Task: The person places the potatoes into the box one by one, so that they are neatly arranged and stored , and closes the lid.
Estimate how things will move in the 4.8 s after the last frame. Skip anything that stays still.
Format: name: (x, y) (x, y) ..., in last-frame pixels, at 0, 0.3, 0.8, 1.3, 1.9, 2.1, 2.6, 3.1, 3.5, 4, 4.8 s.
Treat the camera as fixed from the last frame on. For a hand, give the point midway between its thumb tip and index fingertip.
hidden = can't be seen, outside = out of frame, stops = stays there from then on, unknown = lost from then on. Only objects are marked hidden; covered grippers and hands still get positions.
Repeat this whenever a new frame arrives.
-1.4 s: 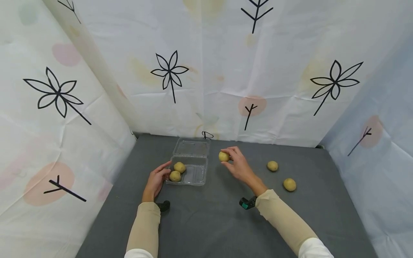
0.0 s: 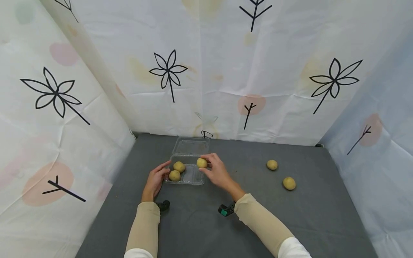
small yellow potato: (202, 163) (198, 165) (192, 166) (191, 167) (191, 166) (189, 167) stops
right hand: (198, 164) (195, 165) (188, 166) (188, 167) (188, 166) (186, 167) (186, 167) (186, 167) (186, 163) (186, 161) (195, 159)

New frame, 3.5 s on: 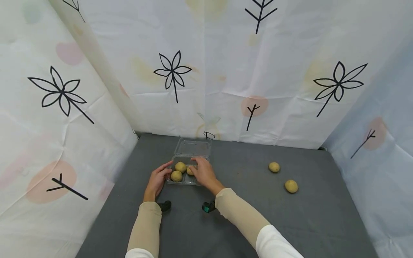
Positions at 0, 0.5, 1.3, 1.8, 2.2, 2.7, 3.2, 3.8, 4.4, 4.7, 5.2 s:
right hand: (188, 164) (189, 162) (197, 160) unknown

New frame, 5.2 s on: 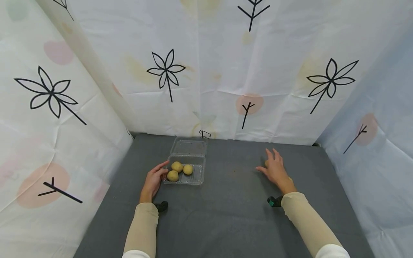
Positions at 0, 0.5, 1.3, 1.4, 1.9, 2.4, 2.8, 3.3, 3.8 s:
small yellow potato: (270, 164) (270, 164) (268, 164) (268, 164) (266, 164) (260, 160) (252, 157) (241, 157) (232, 159)
right hand: (262, 159) (265, 158) (267, 162) (267, 162) (265, 161) (259, 158) (250, 155) (238, 156) (228, 158)

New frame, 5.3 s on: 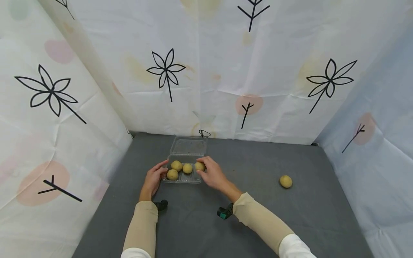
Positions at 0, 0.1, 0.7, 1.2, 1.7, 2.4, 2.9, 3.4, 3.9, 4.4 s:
small yellow potato: (200, 167) (198, 168) (191, 169) (186, 169) (185, 170) (185, 173) (184, 177) stops
right hand: (195, 167) (193, 168) (187, 169) (182, 169) (181, 171) (180, 172) (181, 172) (181, 172) (181, 173) (186, 169)

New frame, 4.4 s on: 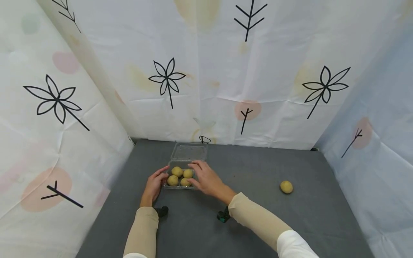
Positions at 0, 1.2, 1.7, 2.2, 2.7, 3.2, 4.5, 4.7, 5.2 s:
right hand: (187, 174) (207, 171) (215, 171) unknown

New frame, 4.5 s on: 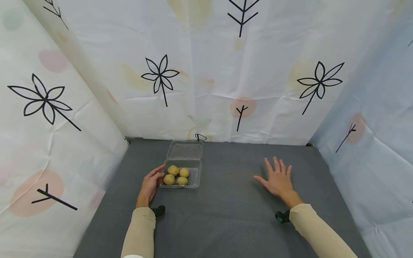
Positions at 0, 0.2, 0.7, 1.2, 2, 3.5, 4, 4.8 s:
round yellow potato: (282, 182) (282, 182) (282, 182) (282, 182) (282, 182) (273, 170) (265, 169) (252, 167)
right hand: (260, 168) (264, 169) (274, 173) (279, 177) (279, 182) (271, 169) (262, 168) (249, 168)

